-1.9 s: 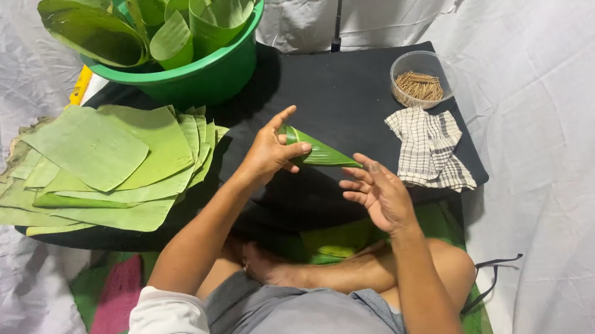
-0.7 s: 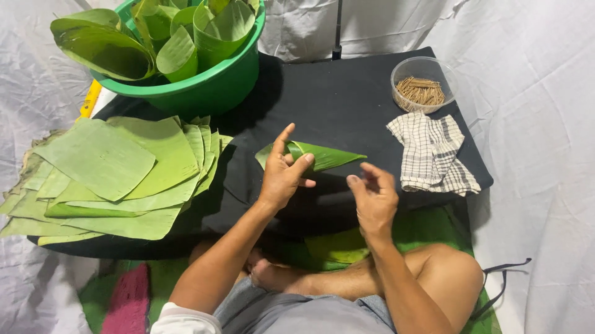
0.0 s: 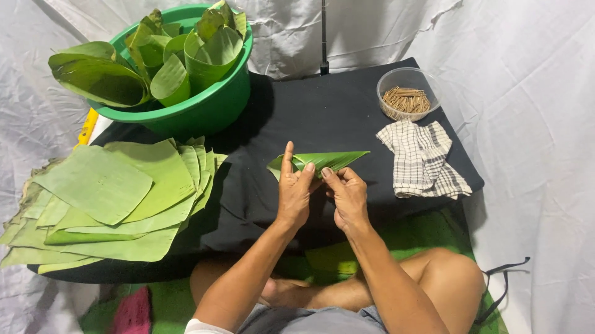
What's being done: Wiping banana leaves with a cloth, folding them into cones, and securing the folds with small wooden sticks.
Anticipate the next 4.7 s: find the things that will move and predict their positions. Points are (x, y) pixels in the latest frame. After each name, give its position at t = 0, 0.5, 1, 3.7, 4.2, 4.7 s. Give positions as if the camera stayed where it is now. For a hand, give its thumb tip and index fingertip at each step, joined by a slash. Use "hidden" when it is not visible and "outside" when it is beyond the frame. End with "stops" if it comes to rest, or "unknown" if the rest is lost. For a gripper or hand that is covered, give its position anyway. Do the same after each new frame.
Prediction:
banana leaf cone: (318, 162) (316, 160) (318, 163) (346, 129) (336, 126) (313, 143)
small wooden stick: hidden hidden hidden (412, 85) (396, 98) (332, 154)
left hand: (311, 168)/(288, 147) (314, 169)/(281, 141) (316, 166)/(295, 133) (352, 132)/(339, 108) (345, 129)/(328, 105) (320, 147)/(298, 123)
right hand: (322, 170)/(327, 175) (320, 169)/(324, 176) (339, 163)/(348, 157) (417, 86)/(413, 81) (398, 103)/(396, 98) (339, 164)/(337, 160)

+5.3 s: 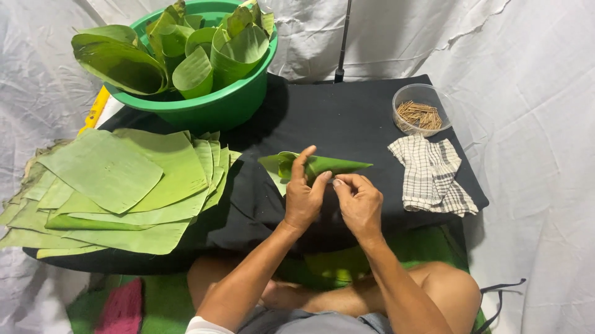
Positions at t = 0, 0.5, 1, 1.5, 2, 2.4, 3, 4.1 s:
banana leaf cone: (314, 167) (320, 169) (319, 172) (317, 174) (297, 147) (312, 144) (321, 136) (330, 142)
small wooden stick: (331, 180) (329, 185) (328, 186) (328, 185) (321, 178) (316, 171) (323, 166) (325, 168)
left hand: (331, 175)/(313, 146) (322, 165)/(301, 151) (323, 166)/(301, 153) (322, 170)/(303, 155) (320, 164)/(320, 126) (307, 129)/(296, 99) (336, 170)/(319, 146) (335, 173)/(321, 147)
right hand: (337, 185)/(336, 181) (334, 186)/(333, 180) (333, 188)/(333, 181) (332, 185)/(343, 186) (330, 181)/(336, 168) (336, 181)/(337, 167) (337, 183)/(336, 171) (341, 167)/(345, 163)

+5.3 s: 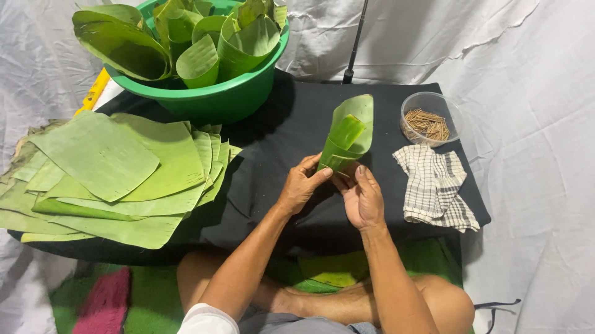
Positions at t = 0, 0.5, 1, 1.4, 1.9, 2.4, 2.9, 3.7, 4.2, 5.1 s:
banana leaf cone: (344, 141) (348, 137) (338, 145) (335, 147) (338, 151) (343, 160) (350, 187) (353, 198) (339, 176) (340, 168)
small wooden stick: (340, 173) (334, 170) hidden hidden hidden hidden (320, 205) hidden hidden hidden
left hand: (335, 174)/(329, 153) (336, 179)/(328, 148) (332, 183)/(327, 156) (335, 191)/(322, 152) (334, 190)/(325, 156) (329, 200)/(320, 160) (329, 211)/(332, 171) (329, 212)/(334, 178) (315, 182)/(327, 168) (322, 188)/(319, 161)
right hand: (360, 166)/(351, 164) (345, 170)/(355, 156) (343, 172)/(350, 160) (336, 178)/(347, 161) (332, 181)/(343, 167) (378, 158)/(375, 141) (356, 175)/(352, 164) (364, 180)/(359, 175) (387, 135)/(367, 138) (369, 152)/(368, 151)

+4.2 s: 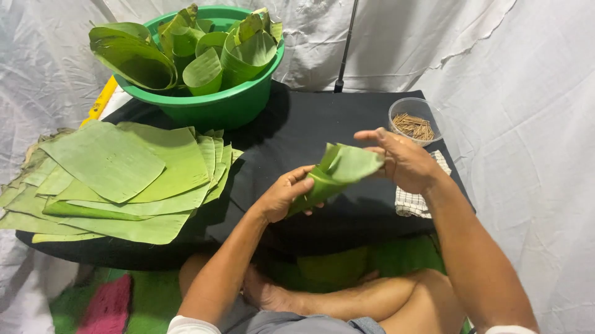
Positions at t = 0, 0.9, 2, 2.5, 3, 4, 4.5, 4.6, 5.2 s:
banana leaf cone: (335, 173) (335, 166) (331, 155) (318, 153) (257, 97) (136, 29) (152, 34) (153, 41) (155, 45)
left hand: (313, 180)/(323, 167) (319, 185)/(315, 162) (316, 180)/(317, 163) (314, 178)/(305, 155) (252, 136)/(240, 105) (136, 55)/(122, 35) (143, 61)/(139, 37) (146, 72)/(141, 50) (147, 81)/(149, 73)
right hand: (376, 133)/(358, 138) (361, 149)/(360, 149) (335, 171)/(344, 146) (323, 179)/(333, 148) (270, 138)/(276, 99) (168, 73)/(160, 32) (178, 71)/(168, 38) (184, 79)/(178, 49) (192, 83)/(192, 57)

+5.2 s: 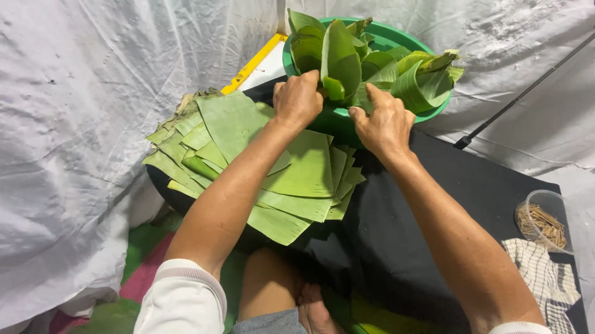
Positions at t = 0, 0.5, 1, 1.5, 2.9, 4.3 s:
banana leaf cone: (339, 65) (340, 83) stops
pale green rectangular banana leaf piece: (239, 130) (239, 130) (239, 130) (246, 136) (448, 267) (465, 268)
left hand: (313, 92)/(317, 86) (265, 84)/(266, 68) (221, 115)/(212, 98) (225, 117)/(213, 103) (403, 240)/(418, 222) (443, 256)/(451, 235)
right hand: (354, 112)/(366, 87) (321, 143)/(321, 131) (283, 163)/(298, 149) (282, 160)/(284, 152) (476, 271)/(480, 259) (535, 305)/(549, 283)

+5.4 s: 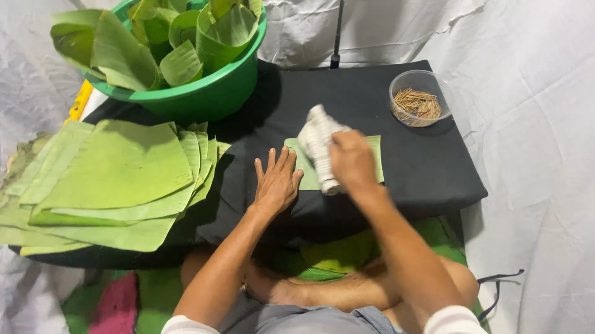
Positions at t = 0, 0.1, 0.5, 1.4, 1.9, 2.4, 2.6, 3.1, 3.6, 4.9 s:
pale green rectangular banana leaf piece: (335, 163) (343, 161) (349, 160) (334, 166) (334, 165) (308, 157) (305, 154) (348, 161) (329, 165) (335, 164)
white checkered cloth: (323, 147) (319, 163) (329, 162) (388, 163) (399, 165) (340, 154) (337, 136) (318, 163) (368, 159) (389, 162)
right hand: (335, 147)/(332, 141) (310, 157)/(311, 143) (305, 161)/(314, 144) (366, 157)/(375, 142) (391, 154)/(392, 145) (322, 144)/(321, 128) (325, 133)/(320, 112) (301, 158)/(303, 143) (348, 155)/(353, 141) (371, 159)/(375, 144)

